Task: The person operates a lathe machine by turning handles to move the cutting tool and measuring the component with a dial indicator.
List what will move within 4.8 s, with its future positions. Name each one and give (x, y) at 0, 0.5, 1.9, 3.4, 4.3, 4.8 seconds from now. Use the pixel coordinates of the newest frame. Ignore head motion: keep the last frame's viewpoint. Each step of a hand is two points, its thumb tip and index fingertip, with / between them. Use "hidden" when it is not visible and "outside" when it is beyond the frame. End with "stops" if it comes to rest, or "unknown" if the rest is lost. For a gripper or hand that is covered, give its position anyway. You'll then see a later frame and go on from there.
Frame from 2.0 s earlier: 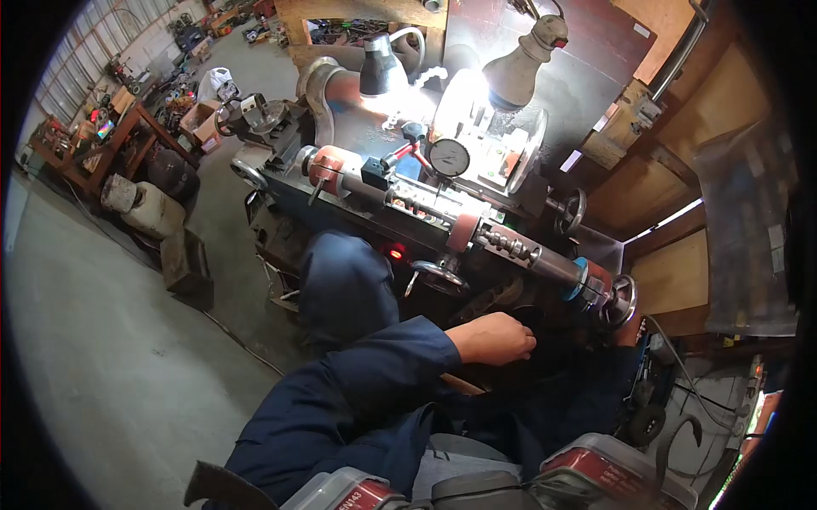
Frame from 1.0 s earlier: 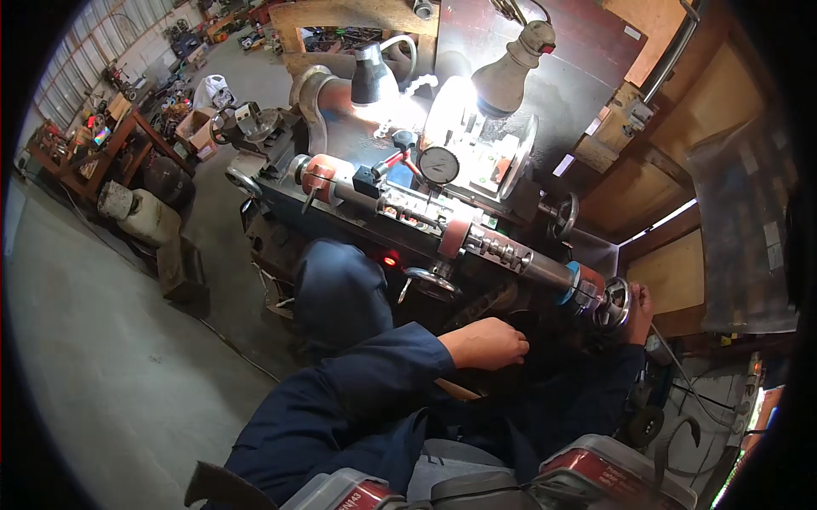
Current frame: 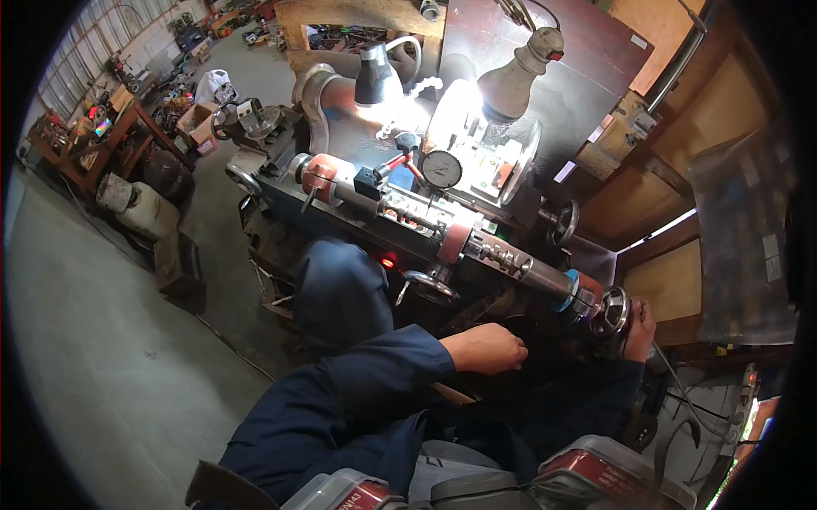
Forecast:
left hand: (516, 366)/(511, 355) (516, 365)/(511, 354) (523, 361)/(518, 351) (430, 214)/(425, 211) (438, 226)/(428, 231) (433, 227)/(427, 229)
right hand: (635, 298)/(628, 301) (609, 305)/(605, 305) (625, 290)/(619, 290) (624, 294)/(629, 282) (620, 308)/(633, 291) (620, 308)/(632, 291)

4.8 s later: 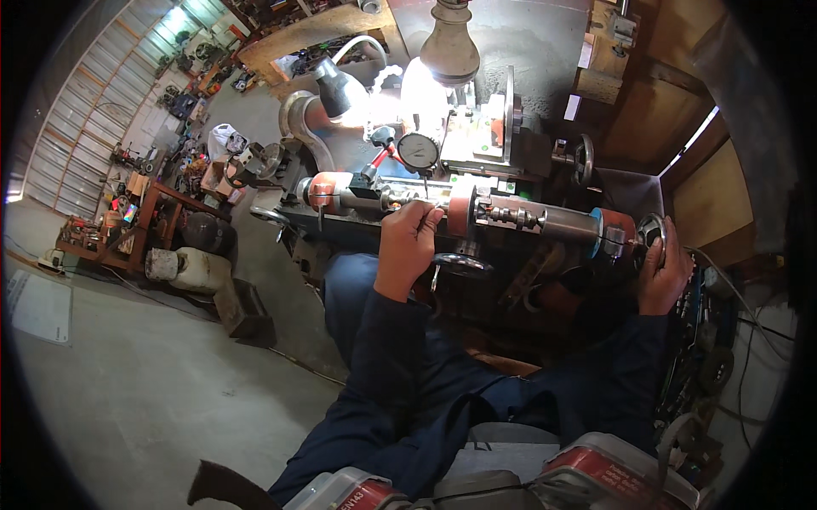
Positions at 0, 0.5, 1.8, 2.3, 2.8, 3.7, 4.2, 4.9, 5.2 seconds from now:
L-shaped hex key: hidden hidden hidden (562, 229) (502, 158) (512, 161) (508, 157) stops
left hand: (438, 207)/(433, 211) (476, 230)/(472, 234) (562, 304)/(564, 296) (470, 238)/(468, 232) (438, 203)/(436, 205) (452, 199)/(448, 201) (481, 196)/(470, 192) (503, 183)/(494, 181) (505, 181)/(497, 179)
right hand: (660, 237)/(669, 215) (676, 260)/(674, 248) (671, 269)/(670, 262) (556, 245)/(552, 206) (508, 134)/(499, 113) (503, 102)/(503, 106) (507, 107)/(512, 111) (485, 106)/(486, 101) (502, 118)/(516, 144)

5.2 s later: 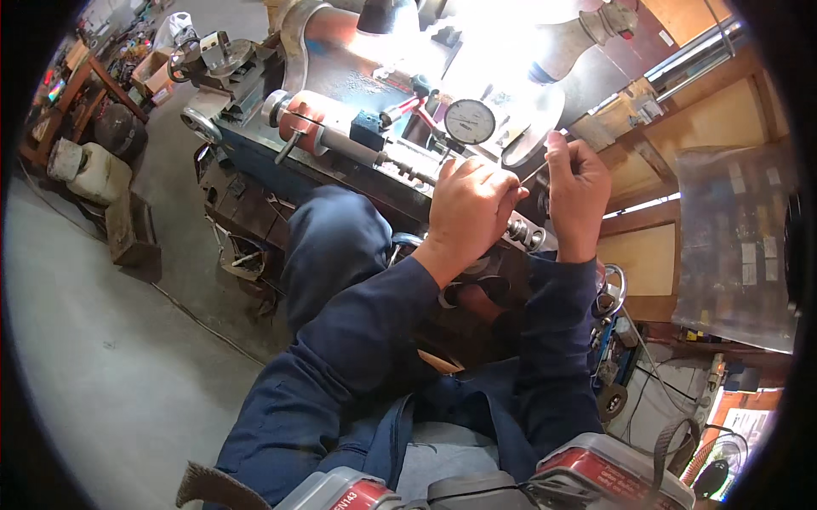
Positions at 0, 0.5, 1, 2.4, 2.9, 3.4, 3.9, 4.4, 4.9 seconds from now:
chrome spoked handwheel: (613, 292) (613, 292) (613, 292) (597, 290) (596, 287) (594, 283) stops
steel camshaft: (520, 231) (520, 231) (520, 231) (471, 215) (475, 214) (472, 213) (475, 214) stops
L-shaped hex key: hidden hidden hidden (372, 167) (503, 158) (502, 164) (505, 173) (510, 176) (516, 169)
left hand: (523, 191)/(513, 186) (519, 189)/(511, 181) (511, 188)/(509, 178) (434, 160)/(425, 163) (511, 185)/(499, 178) (498, 192)/(492, 187) (510, 194)/(517, 165) (510, 175)/(525, 159) (509, 144)/(519, 158)
right hand: (555, 136)/(550, 164) (561, 133)/(535, 145) (553, 133)/(543, 143) (629, 280)/(622, 278) (610, 258)/(610, 253) stops

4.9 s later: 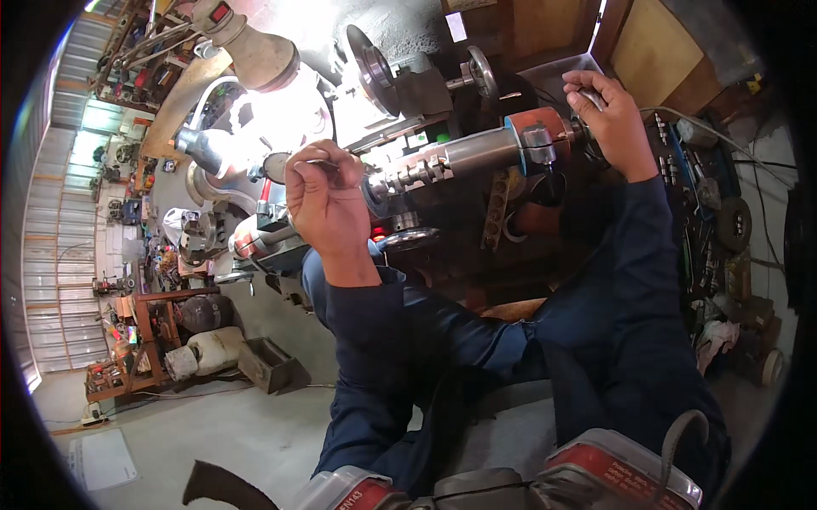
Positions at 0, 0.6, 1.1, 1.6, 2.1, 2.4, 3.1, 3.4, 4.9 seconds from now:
chrome spoked handwheel: (588, 117) (598, 128) (608, 124) (607, 121) (615, 122) (610, 124) (615, 125) (611, 124) (619, 125)
steel camshaft: (414, 175) (414, 172) (430, 165) (434, 163) (442, 162) (440, 164) (442, 168) (438, 168) (449, 171)
L-shaped hex key: (324, 163) hidden hidden hidden hidden hidden (485, 252) hidden hidden
left hand: (293, 164)/(318, 154) (300, 144)/(335, 162) (522, 271)/(524, 258) (544, 286)/(543, 277) (549, 285)/(546, 276) (543, 280)/(544, 271) (544, 275)/(543, 266) (552, 240)/(551, 242) (440, 177)/(447, 172)
right hand: (574, 91)/(569, 78) (612, 88)/(606, 82) (607, 106)/(603, 96) (609, 97)/(605, 96) (613, 103)/(603, 100) (629, 105)/(623, 110) (620, 130)/(616, 130) (634, 97)/(627, 99) (634, 149)/(632, 148)

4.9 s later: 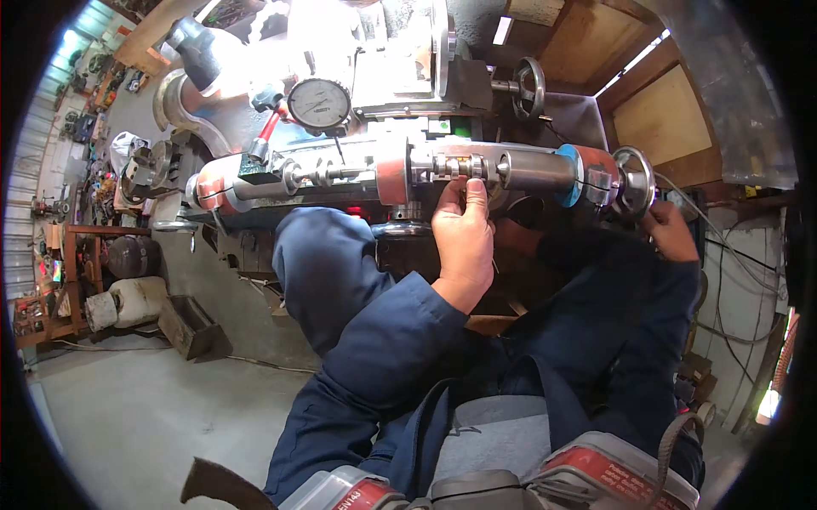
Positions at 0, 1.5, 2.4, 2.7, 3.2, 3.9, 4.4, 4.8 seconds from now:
steel camshaft: (446, 166) (472, 157) (456, 154) (460, 154) (458, 157) (454, 159) (437, 172) (437, 172)
L-shaped hex key: hidden hidden hidden hidden hidden hidden (512, 198) (440, 139)
left hand: (474, 176)/(477, 171) (568, 250)/(560, 256) (535, 277)/(530, 269) (534, 277)/(530, 270) (536, 274)/(532, 267) (568, 277)/(567, 271) (410, 204)/(419, 205) (370, 170)/(364, 168)
right hand: (638, 206)/(635, 205) (634, 192)/(630, 192) (619, 160)/(613, 156) (621, 175)/(616, 171) (646, 195)/(639, 196) (653, 203)/(662, 198) (519, 182)/(498, 167) (440, 126)/(434, 122)

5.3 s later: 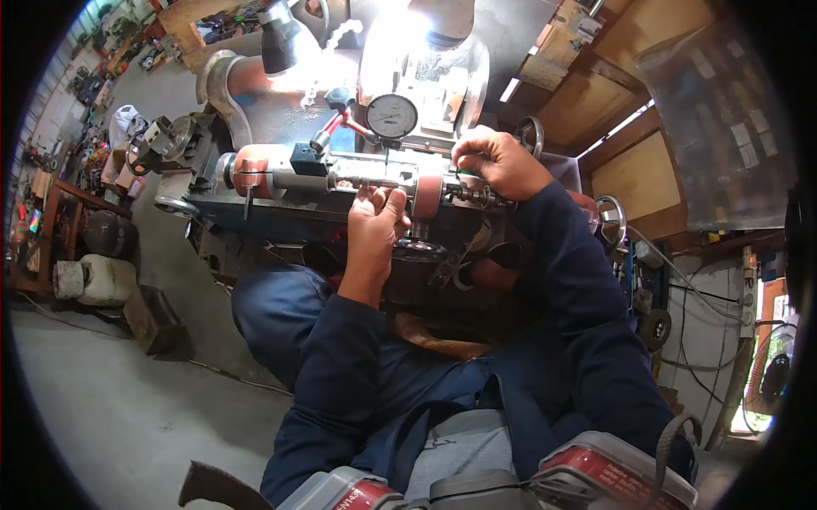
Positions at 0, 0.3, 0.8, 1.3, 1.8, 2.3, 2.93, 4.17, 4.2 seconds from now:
L-shaped hex key: (460, 171) (458, 172) (458, 170) (455, 173) (438, 153) (430, 150) hidden hidden hidden
left hand: (398, 184)/(390, 185) (399, 186)/(391, 186) (401, 183)/(393, 185) (399, 185)/(394, 187) (399, 183)/(393, 187) (398, 183)/(394, 188) (383, 179)/(394, 192) (382, 195)/(378, 190) (382, 195)/(379, 191)
right hand: (460, 160)/(457, 159) (460, 162)/(455, 161) (458, 164)/(454, 161) (463, 165)/(457, 160) (458, 156)/(465, 155) (452, 155)/(465, 155) (615, 181)/(622, 174) (593, 228)/(595, 223) (593, 231)/(596, 226)

